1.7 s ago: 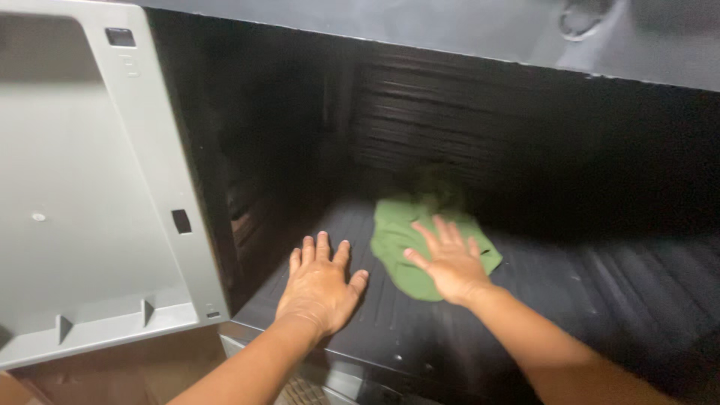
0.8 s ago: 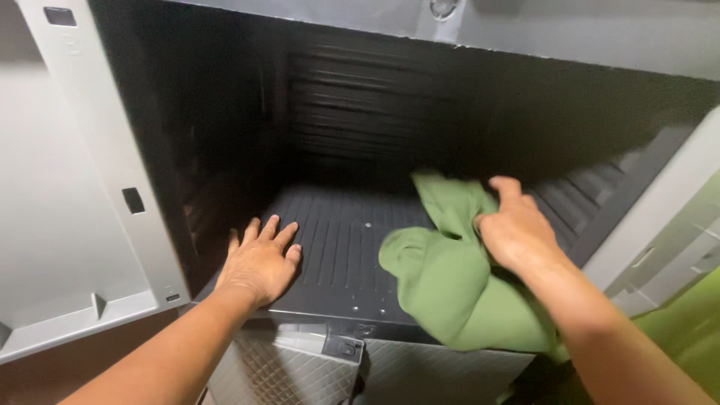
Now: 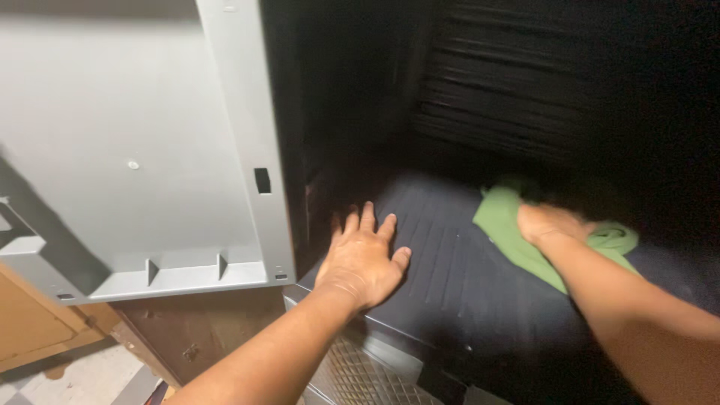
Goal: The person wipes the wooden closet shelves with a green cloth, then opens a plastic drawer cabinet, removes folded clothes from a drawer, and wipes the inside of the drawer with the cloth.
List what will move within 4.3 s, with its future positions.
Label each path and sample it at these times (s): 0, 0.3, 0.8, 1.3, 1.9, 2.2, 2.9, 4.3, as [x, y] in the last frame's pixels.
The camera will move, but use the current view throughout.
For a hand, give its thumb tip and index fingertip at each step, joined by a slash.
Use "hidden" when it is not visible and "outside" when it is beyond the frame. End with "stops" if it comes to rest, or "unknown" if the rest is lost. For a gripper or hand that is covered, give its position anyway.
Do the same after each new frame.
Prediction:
green cloth: [540, 236] [480, 233] [456, 308] [541, 275] [646, 372] [469, 352] [449, 353] [645, 332]
left hand: [407, 248]/[388, 212] [413, 228]/[386, 197] [390, 210]/[379, 203] [404, 223]/[391, 219] [407, 257]/[397, 229] stops
right hand: [519, 198]/[543, 203] [443, 212]/[451, 181] [446, 242]/[453, 229] [477, 279]/[497, 250] [576, 318]/[632, 309] [445, 333]/[478, 306] [453, 368]/[465, 327] [588, 300]/[640, 282]

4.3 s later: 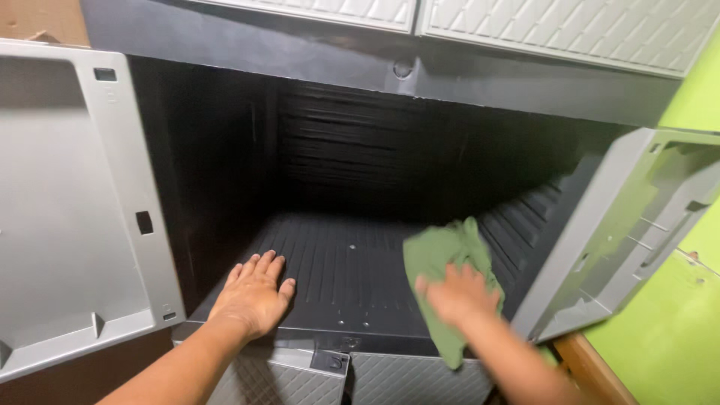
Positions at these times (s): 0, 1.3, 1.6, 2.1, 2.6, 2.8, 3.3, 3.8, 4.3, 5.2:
green cloth: [452, 281] [288, 239] [287, 293] [438, 283] [441, 285] [463, 254] [460, 223] [459, 218] [472, 226] [467, 226]
left hand: [290, 279]/[278, 255] [273, 249]/[238, 225] [285, 234]/[278, 260] [355, 285]/[346, 280] [423, 258]/[420, 247] [444, 222]/[453, 226] [515, 220]/[533, 217] [500, 205]/[518, 201] [508, 236]/[529, 224] [486, 210]/[503, 224]
right hand: [418, 271]/[444, 252] [249, 273]/[249, 251] [254, 317]/[273, 312] [415, 297]/[431, 275] [495, 221]/[496, 206] [534, 197]/[530, 183] [488, 223]/[488, 191] [489, 222]/[487, 195] [488, 218]/[496, 182] [585, 170]/[648, 111]

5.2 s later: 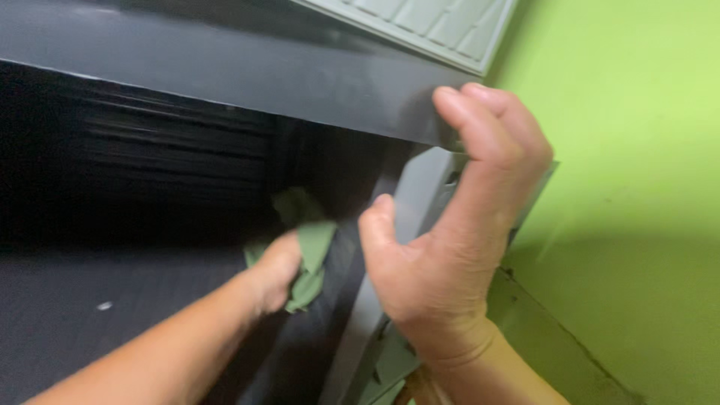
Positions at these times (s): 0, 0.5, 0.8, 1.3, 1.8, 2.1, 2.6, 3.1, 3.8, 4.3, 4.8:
green cloth: [304, 250] [303, 233] [314, 249] [310, 222] [298, 206] [285, 186] [309, 243] [306, 244] [302, 256] [304, 230] [296, 248]
left hand: [325, 229]/[345, 244] [326, 211]/[350, 234] [332, 234]/[324, 231] [336, 192]/[356, 201] [349, 180]/[335, 155] [332, 146]/[326, 148] [348, 207]/[346, 206] [338, 218]/[353, 228] [326, 227]/[325, 236] [320, 219]/[333, 219] [331, 231]/[341, 227]
right hand: [391, 198]/[445, 119] [396, 207]/[439, 124] [396, 201]/[440, 122] [394, 201]/[439, 118] [402, 208]/[432, 129] [401, 207]/[428, 126] [398, 203]/[431, 123] [392, 201]/[429, 126] [393, 206]/[429, 141] [395, 215]/[433, 160] [393, 212]/[430, 160]

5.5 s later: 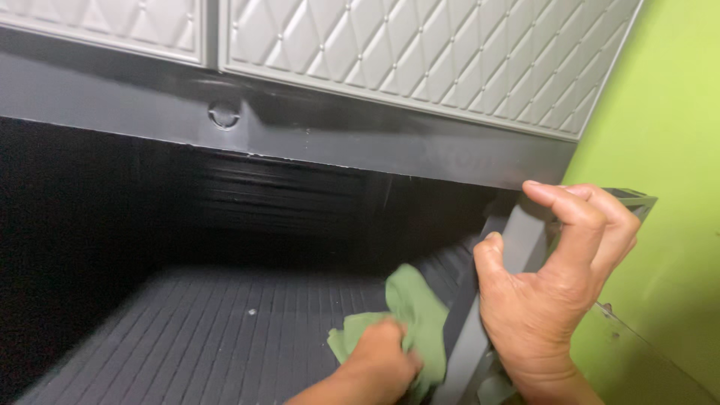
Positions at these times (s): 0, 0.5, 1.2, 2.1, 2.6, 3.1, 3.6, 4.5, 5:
green cloth: [403, 326] [240, 313] [346, 365] [356, 331] [360, 301] [366, 259] [260, 244] [301, 197] [322, 199]
left hand: [417, 360]/[407, 341] [227, 337]/[224, 311] outside/[299, 339] [205, 338]/[204, 308] [205, 321]/[197, 294] [193, 309]/[173, 281] [191, 309]/[174, 281] [192, 305]/[181, 274] [196, 303]/[186, 277]
right hand: [498, 238]/[535, 194] [501, 233]/[535, 193] [279, 374]/[289, 333] [303, 316]/[341, 290] [353, 285]/[366, 268] [358, 229]/[373, 206] [275, 222]/[269, 197] [273, 226]/[260, 177] [292, 210]/[281, 154]

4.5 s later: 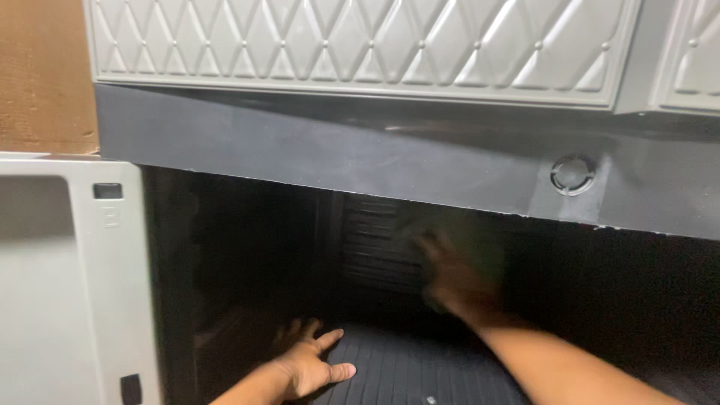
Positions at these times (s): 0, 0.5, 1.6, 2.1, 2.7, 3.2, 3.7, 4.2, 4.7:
green cloth: [461, 256] [481, 259] [534, 299] [440, 287] [458, 311] [498, 337] [398, 310] [428, 302] [467, 282]
right hand: [430, 288]/[416, 235] [446, 270]/[434, 210] [509, 308]/[517, 294] [450, 328]/[437, 267] [454, 339]/[448, 296] [509, 344]/[510, 315] [409, 338]/[415, 328] [421, 292]/[424, 269] [480, 300]/[474, 258]

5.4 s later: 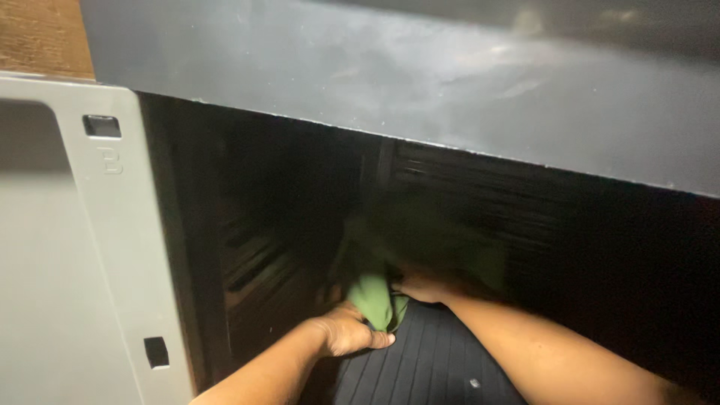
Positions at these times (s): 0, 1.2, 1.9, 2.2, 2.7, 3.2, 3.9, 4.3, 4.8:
green cloth: [405, 259] [440, 341] [459, 384] [552, 373] [506, 379] outside [487, 389] [546, 377] [545, 355]
left hand: [395, 340]/[385, 308] [374, 335]/[369, 303] [368, 345]/[356, 310] [366, 353]/[355, 313] [367, 354]/[355, 314] [367, 355]/[355, 314] [364, 357]/[352, 316] [357, 360]/[351, 320] [353, 362]/[341, 319]
right hand: [394, 283]/[395, 267] [464, 359]/[472, 328] outside/[506, 391] [579, 382]/[590, 342] outside/[552, 371] outside/[522, 390] [445, 390]/[460, 349] [467, 361]/[488, 326] [495, 333]/[532, 337]

